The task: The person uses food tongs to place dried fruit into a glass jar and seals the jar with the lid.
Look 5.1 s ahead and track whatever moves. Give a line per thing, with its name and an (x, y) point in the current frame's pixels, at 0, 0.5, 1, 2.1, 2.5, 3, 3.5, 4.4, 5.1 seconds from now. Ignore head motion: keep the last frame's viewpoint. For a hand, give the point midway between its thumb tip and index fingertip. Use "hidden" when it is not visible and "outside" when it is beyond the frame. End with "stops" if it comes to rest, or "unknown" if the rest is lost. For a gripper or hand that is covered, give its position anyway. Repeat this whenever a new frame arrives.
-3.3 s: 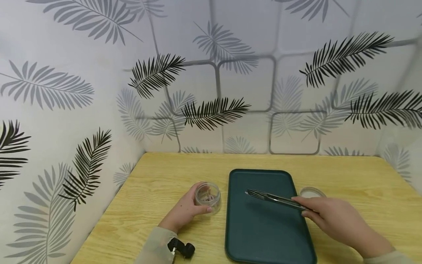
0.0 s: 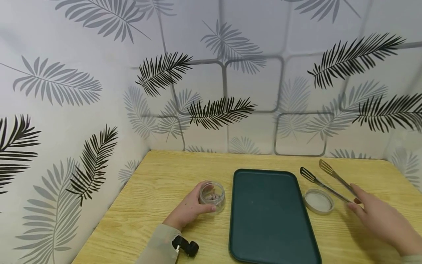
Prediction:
metal food tongs: (339, 188) (352, 194) (351, 199) (358, 205) stops
round white jar lid: (318, 201) (318, 201) (318, 201) (317, 196) (317, 193) (311, 194) (310, 195) (250, 187) (221, 190)
right hand: (337, 189) (347, 195) (342, 199) (317, 187) (309, 181) (296, 181) (297, 181) (242, 180) (217, 185)

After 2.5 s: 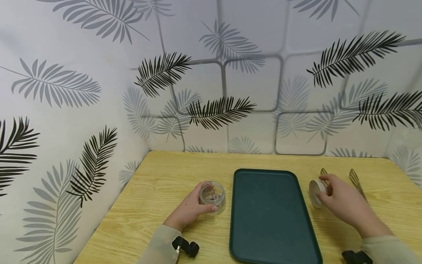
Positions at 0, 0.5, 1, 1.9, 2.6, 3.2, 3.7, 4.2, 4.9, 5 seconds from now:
round white jar lid: (317, 193) (311, 194) (310, 194) (249, 187) (220, 190) (218, 194) stops
right hand: (309, 181) (296, 181) (297, 181) (242, 180) (217, 185) (216, 189) (215, 185) (217, 191) (214, 185) (214, 185)

